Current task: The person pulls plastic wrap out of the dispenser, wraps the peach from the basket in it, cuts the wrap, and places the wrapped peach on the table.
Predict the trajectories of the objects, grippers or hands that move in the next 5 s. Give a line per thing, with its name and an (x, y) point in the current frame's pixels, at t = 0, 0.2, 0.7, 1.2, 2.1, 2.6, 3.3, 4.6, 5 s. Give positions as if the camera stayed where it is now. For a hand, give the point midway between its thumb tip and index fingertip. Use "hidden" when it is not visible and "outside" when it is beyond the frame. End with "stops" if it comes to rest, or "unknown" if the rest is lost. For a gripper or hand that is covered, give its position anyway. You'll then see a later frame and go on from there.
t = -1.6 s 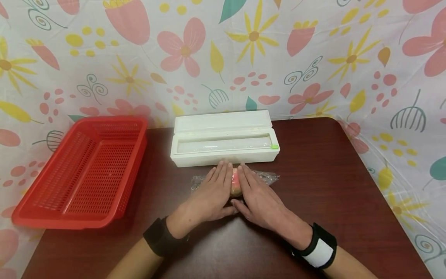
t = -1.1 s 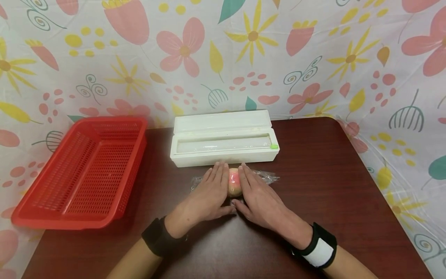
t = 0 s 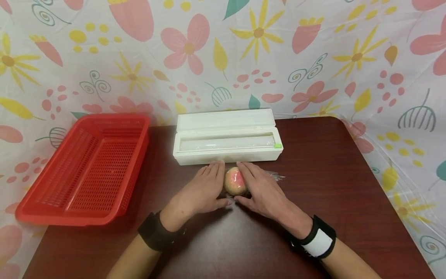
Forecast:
yellow and pink peach: (236, 181) (236, 181) (236, 181) (238, 179) (249, 166) (248, 168) (239, 177) (238, 181) (238, 184)
clear plastic wrap sheet: (236, 180) (236, 180) (237, 180) (238, 179) (232, 163) (232, 165) (235, 174) (241, 182) (240, 185)
right hand: (243, 180) (244, 181) (244, 181) (245, 179) (257, 168) (256, 170) (247, 179) (243, 183) (242, 184)

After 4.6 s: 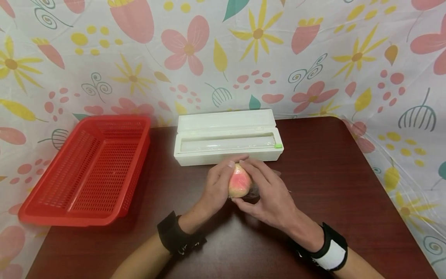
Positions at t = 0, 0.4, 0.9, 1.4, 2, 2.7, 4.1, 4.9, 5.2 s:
yellow and pink peach: (239, 181) (238, 184) (236, 185) (236, 186) (235, 185) (231, 180) (237, 184) (241, 191) (242, 193)
clear plastic wrap sheet: (242, 182) (241, 185) (239, 186) (239, 186) (239, 186) (239, 182) (239, 186) (241, 191) (242, 193)
left hand: (247, 160) (247, 162) (243, 163) (245, 165) (243, 164) (237, 158) (243, 165) (253, 177) (256, 180)
right hand: (244, 183) (242, 184) (240, 186) (238, 187) (239, 185) (262, 162) (253, 169) stops

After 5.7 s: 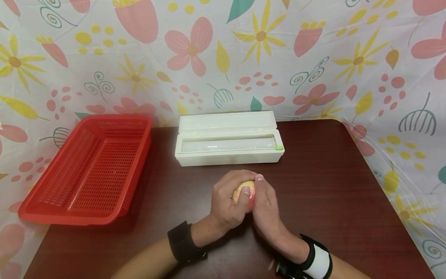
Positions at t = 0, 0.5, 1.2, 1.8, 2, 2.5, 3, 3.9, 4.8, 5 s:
yellow and pink peach: (245, 195) (246, 196) (247, 196) (247, 196) (247, 196) (245, 193) (243, 189) (240, 183) stops
clear plastic wrap sheet: (245, 195) (246, 196) (247, 196) (247, 196) (247, 196) (245, 193) (243, 189) (240, 183) stops
left hand: (258, 183) (261, 184) (262, 186) (261, 186) (261, 186) (259, 184) (253, 176) (248, 168) (244, 182) (242, 183)
right hand: (258, 179) (260, 183) (262, 184) (260, 179) (261, 175) (259, 169) (252, 173) (246, 181) stops

